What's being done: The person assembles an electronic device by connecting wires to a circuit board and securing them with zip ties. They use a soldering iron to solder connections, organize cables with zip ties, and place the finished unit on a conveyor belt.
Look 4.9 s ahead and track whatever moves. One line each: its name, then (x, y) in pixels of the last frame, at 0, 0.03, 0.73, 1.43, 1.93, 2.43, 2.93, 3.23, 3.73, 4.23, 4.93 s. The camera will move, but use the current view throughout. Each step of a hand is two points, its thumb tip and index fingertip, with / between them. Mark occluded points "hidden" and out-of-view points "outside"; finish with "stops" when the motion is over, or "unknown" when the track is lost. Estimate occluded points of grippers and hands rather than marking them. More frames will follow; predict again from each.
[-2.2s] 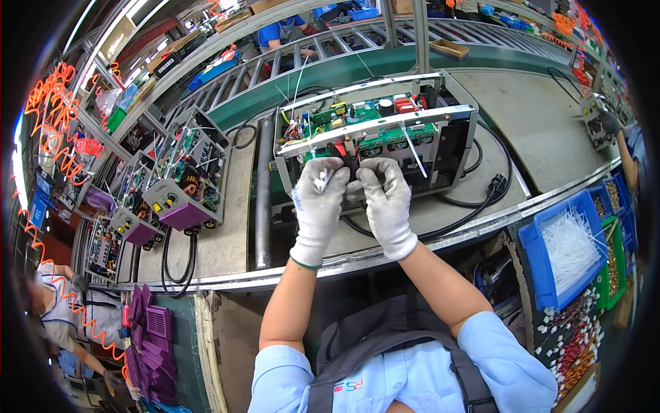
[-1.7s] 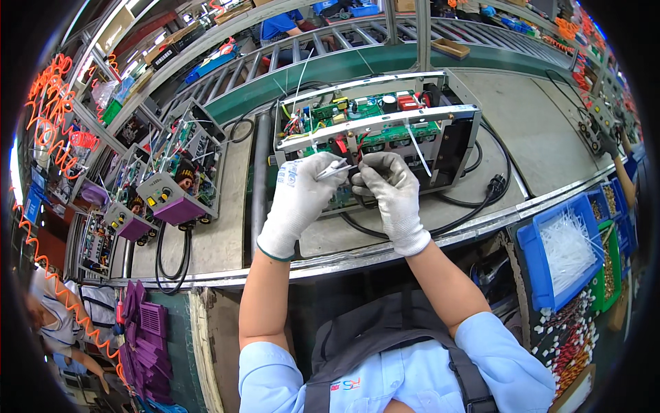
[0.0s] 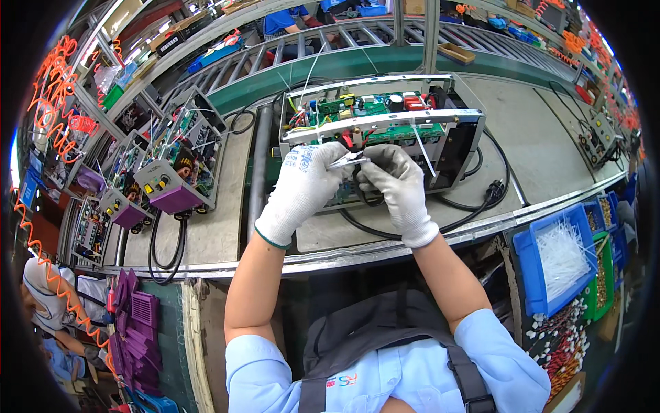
bunch of white zip ties: (342, 162) (343, 162) (345, 166) (322, 179) (350, 168) (322, 183) (313, 187) (306, 191) (314, 213) (332, 175) (245, 197)
white zip tie: (359, 161) (360, 161) (359, 162) (356, 167) (351, 170) (350, 160) (339, 162) (328, 167) (320, 165) (322, 168) (324, 171)
left hand: (347, 168)/(344, 155) (346, 168)/(345, 155) (351, 165)/(348, 154) (346, 180)/(351, 173) (362, 157)/(356, 161) (339, 175)/(341, 167) (329, 183)/(327, 177) (320, 182)/(322, 179) (312, 197)/(321, 177) (328, 172)/(324, 166) (259, 185)/(251, 174)
right hand: (364, 163)/(364, 155) (365, 163)/(365, 155) (364, 167)/(363, 155) (376, 163)/(375, 157) (365, 171)/(366, 167) (350, 201)/(370, 165) (343, 203)/(353, 171) (332, 208)/(342, 177) (319, 188)/(331, 176) (320, 186)/(329, 178) (325, 173)/(339, 179)

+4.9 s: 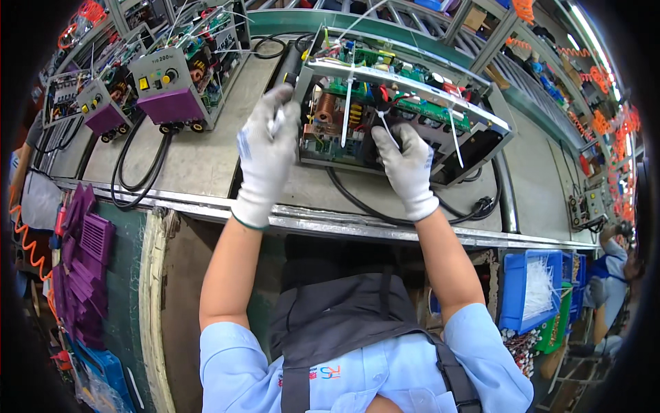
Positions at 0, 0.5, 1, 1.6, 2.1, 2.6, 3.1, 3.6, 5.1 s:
bunch of white zip ties: (275, 122) (389, 147) (384, 129) (353, 231) (361, 210) (353, 170) (358, 170) (360, 170) (334, 153)
white zip tie: hidden hidden hidden (392, 225) (387, 202) hidden hidden hidden hidden
left hand: (301, 113)/(292, 97) (382, 135)/(394, 102) (376, 138)/(378, 123) (359, 236)/(368, 228) (371, 201)/(372, 196) (370, 160)/(384, 163) (377, 163)/(384, 168) (377, 160)/(387, 169) (354, 152)/(354, 150)
right hand: (374, 129)/(381, 141) (373, 137)/(373, 132) (377, 130)/(382, 139) (417, 223)/(406, 213) (414, 193)/(406, 183) (426, 150)/(425, 141) (421, 145)/(421, 138) (416, 138)/(416, 135) (380, 138)/(380, 137)

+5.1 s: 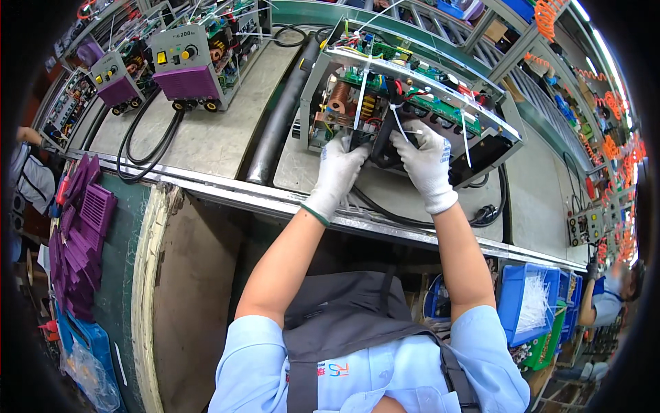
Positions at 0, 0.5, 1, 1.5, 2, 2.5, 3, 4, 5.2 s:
bunch of white zip ties: (344, 145) (330, 143) (327, 150) (352, 160) (356, 156) (334, 152) (357, 133) (403, 235) (410, 171)
left hand: (365, 146)/(365, 144) (358, 146)/(356, 151) (357, 142)/(353, 148) (370, 158)/(369, 151) (363, 155)/(358, 147) (364, 146)/(354, 142) (357, 137)/(354, 134) (398, 237)/(399, 224) (419, 178)/(411, 160)
right hand: (392, 134)/(392, 133) (382, 153)/(385, 152) (372, 154)/(376, 154) (382, 152)/(382, 146) (385, 147)/(379, 139) (371, 172)/(373, 164) (359, 163)/(357, 164) (434, 238)/(434, 224) (469, 172)/(470, 164)

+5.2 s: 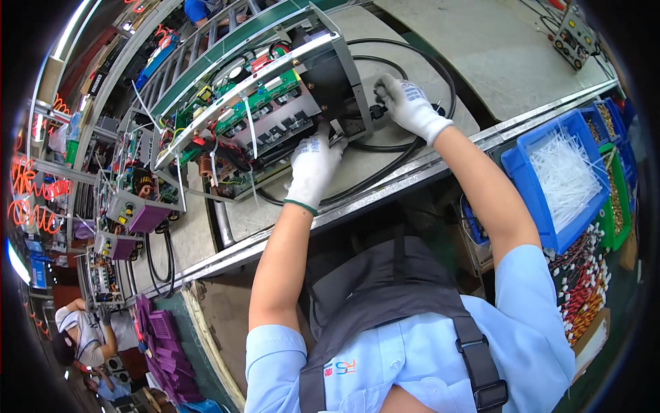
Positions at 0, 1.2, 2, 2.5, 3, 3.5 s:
bunch of white zip ties: (332, 141) (324, 159) hidden hidden (293, 176) (331, 157)
white zip tie: hidden (424, 108) (364, 126) (337, 128) (338, 137) (339, 151)
left hand: (342, 141)/(327, 131) (366, 120)/(365, 120) (355, 130)/(352, 124) (332, 141)/(338, 136) (333, 143)/(327, 144) (334, 153)/(331, 145)
right hand: (386, 93)/(383, 83) (440, 127)/(438, 123) (367, 114)/(363, 119) (344, 127)/(344, 133) (345, 137)/(339, 141) (345, 149)/(346, 144)

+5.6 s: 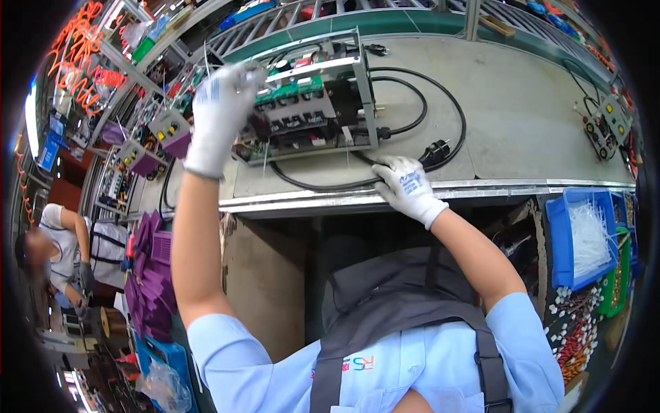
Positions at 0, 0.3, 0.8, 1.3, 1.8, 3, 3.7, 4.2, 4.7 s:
open welding machine chassis: (304, 103) (299, 95) (298, 92) (291, 116) (282, 96) stops
black power cord: (428, 165) (423, 167) (443, 128) (480, 131) (495, 108) (508, 43) (455, 7) (492, 42) (459, 33)
bunch of white zip ties: (247, 77) (282, 36) (235, 47) (204, 77) (352, 25) hidden hidden hidden (369, 48)
left hand: (270, 80)/(259, 75) (304, 50)/(285, 36) (285, 82)/(269, 76) (242, 116)/(244, 96) (378, 33)/(374, 30) (520, 27)/(512, 48) outside (501, 20)/(493, 49) (451, 42)/(443, 42)
right hand: (380, 188)/(377, 167) (380, 190)/(381, 162) (387, 183)/(385, 175) (526, 145)/(527, 134) (504, 133)/(508, 124) (508, 35)/(491, 10) (531, 65)/(525, 62) (496, 41)/(483, 16) (463, 1)/(464, 12)

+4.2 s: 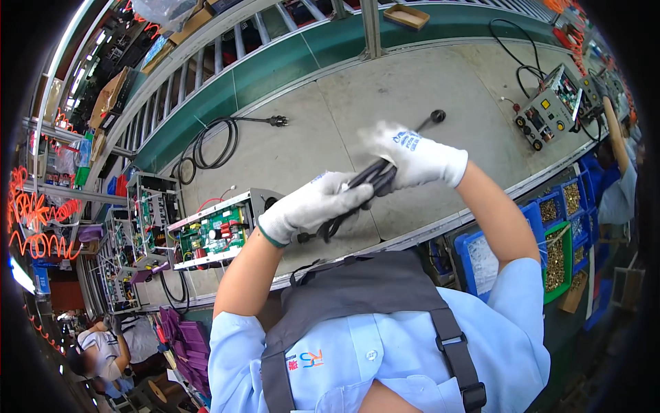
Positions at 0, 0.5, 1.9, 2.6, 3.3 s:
black power cord: (366, 188) (329, 195) (325, 186) (325, 194) (342, 200)
white zip tie: hidden (331, 203) (325, 184) (308, 163) hidden
left hand: (368, 189)/(366, 202) (328, 206)/(322, 201) (328, 192)/(326, 181) (294, 183)/(308, 184) (308, 175)/(300, 166)
right hand: (372, 182)/(360, 149) (324, 204)/(328, 203) (331, 185)/(321, 149) (325, 198)/(309, 148) (342, 184)/(311, 156)

